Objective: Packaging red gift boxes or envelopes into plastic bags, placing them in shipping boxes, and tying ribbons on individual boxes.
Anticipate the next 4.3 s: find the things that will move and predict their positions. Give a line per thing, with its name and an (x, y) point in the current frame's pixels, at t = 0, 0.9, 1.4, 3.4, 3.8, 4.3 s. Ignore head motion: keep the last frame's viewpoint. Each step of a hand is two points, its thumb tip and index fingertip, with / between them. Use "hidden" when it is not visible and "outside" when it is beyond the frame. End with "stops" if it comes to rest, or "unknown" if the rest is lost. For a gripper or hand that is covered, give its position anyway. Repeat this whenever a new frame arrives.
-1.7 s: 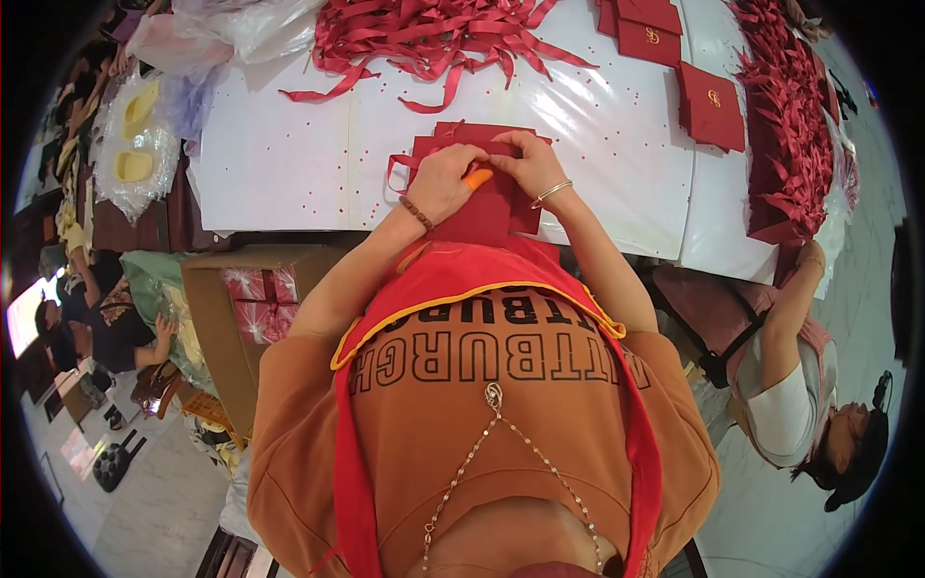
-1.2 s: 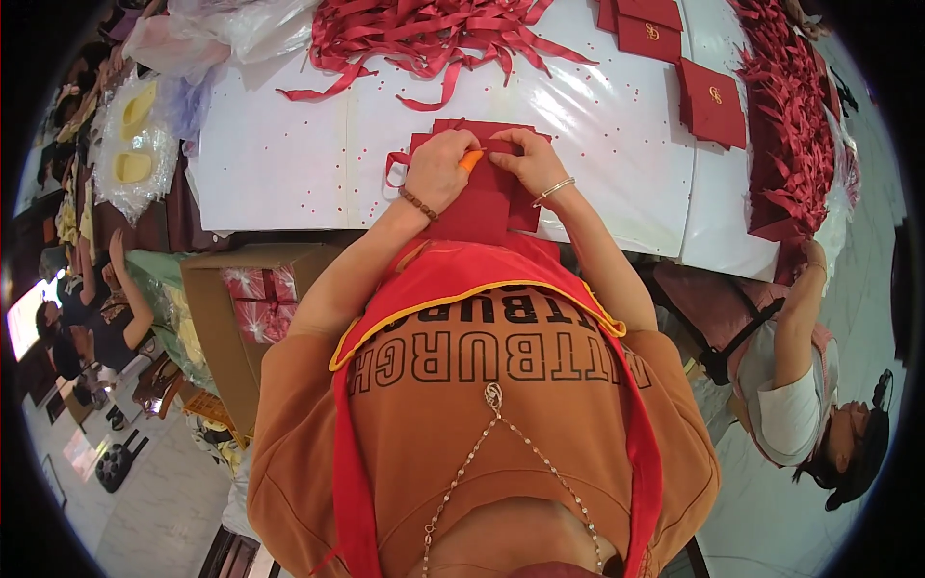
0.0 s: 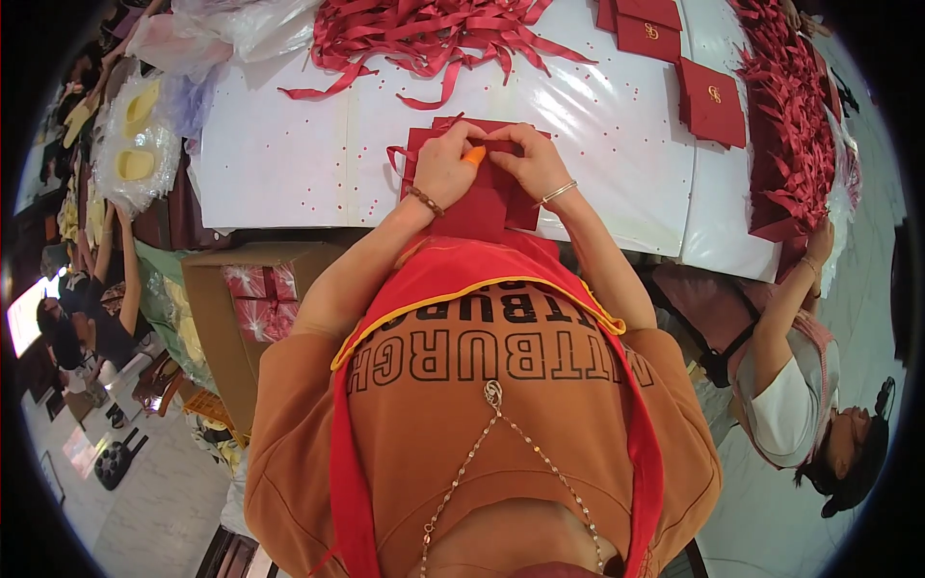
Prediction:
red paper gift bag with gold logo: (471, 197) (451, 196) (447, 193) (452, 153) (448, 138) (485, 177)
red satin ribbon: (395, 155) (413, 135) (388, 166) (479, 103) (486, 88) (473, 121)
left hand: (476, 150)/(480, 135) (466, 142)/(459, 137) (473, 138)/(470, 143) (439, 117)/(471, 109) (465, 123)/(485, 102) (447, 128)/(429, 99)
right hand: (492, 160)/(490, 143) (489, 165)/(488, 149) (482, 163)/(480, 148) (485, 149)/(509, 96) (478, 157)/(482, 120) (547, 131)/(546, 127)

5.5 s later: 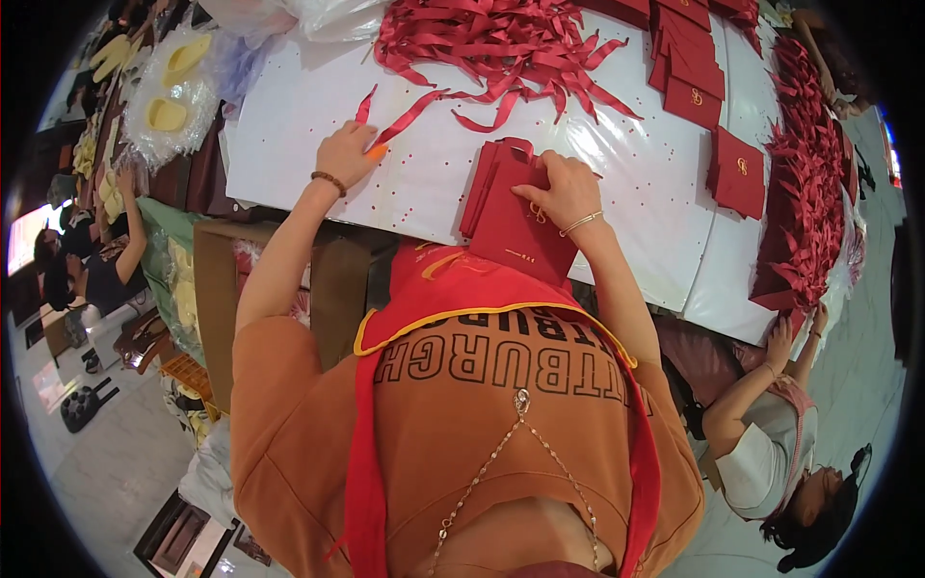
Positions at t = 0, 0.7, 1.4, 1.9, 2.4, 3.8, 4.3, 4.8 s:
red paper gift bag with gold logo: (526, 220) (521, 215) (519, 222) (516, 223) (516, 223) (507, 223) stops
red satin ribbon: (393, 127) (423, 143) (446, 151) (439, 163) (433, 159) (464, 205) (476, 193) (453, 189)
left hand: (381, 142)/(378, 130) (481, 134)/(480, 126) (509, 176)/(507, 171) (504, 174)/(503, 170) (512, 163)/(503, 154) (486, 172)/(478, 172) (501, 126)/(499, 132) (421, 130)/(404, 137)
right hand: (520, 191)/(542, 169) (523, 177)/(530, 162) (520, 183)/(522, 163) (517, 183)/(517, 163) (518, 183)/(524, 168) (504, 191)/(508, 180) (505, 188)/(511, 175) (511, 179)/(520, 165)

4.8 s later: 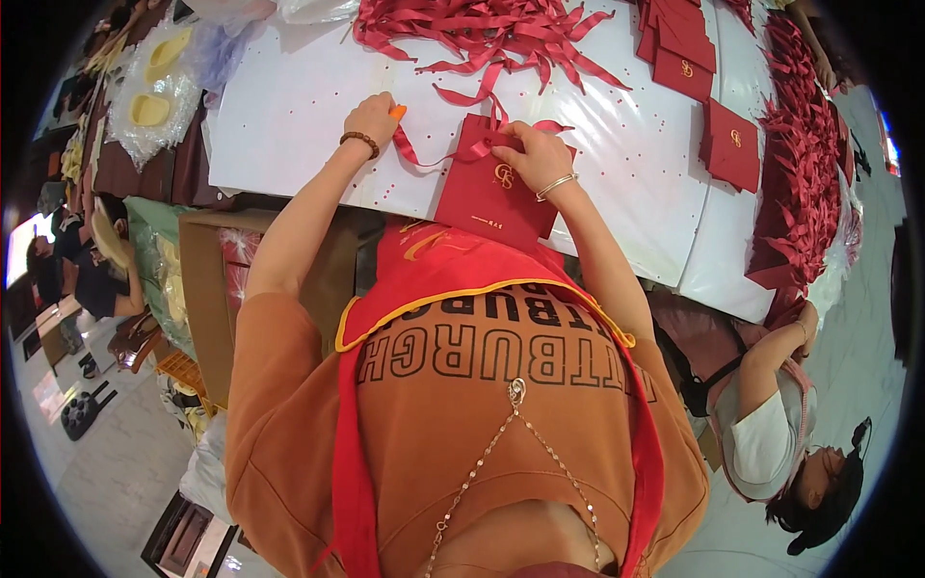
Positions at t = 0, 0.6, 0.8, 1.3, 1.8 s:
red satin ribbon: (438, 162) (468, 155) (475, 149) (513, 141) (518, 140)
left hand: (406, 105)/(388, 113) (501, 129)/(487, 129) (509, 112)/(501, 112) (511, 155)/(518, 149) (512, 154)/(522, 141)
right hand: (497, 150)/(507, 136) (536, 172)/(544, 148) (531, 169)/(542, 151) (528, 167)/(534, 150) (526, 167)/(531, 150)

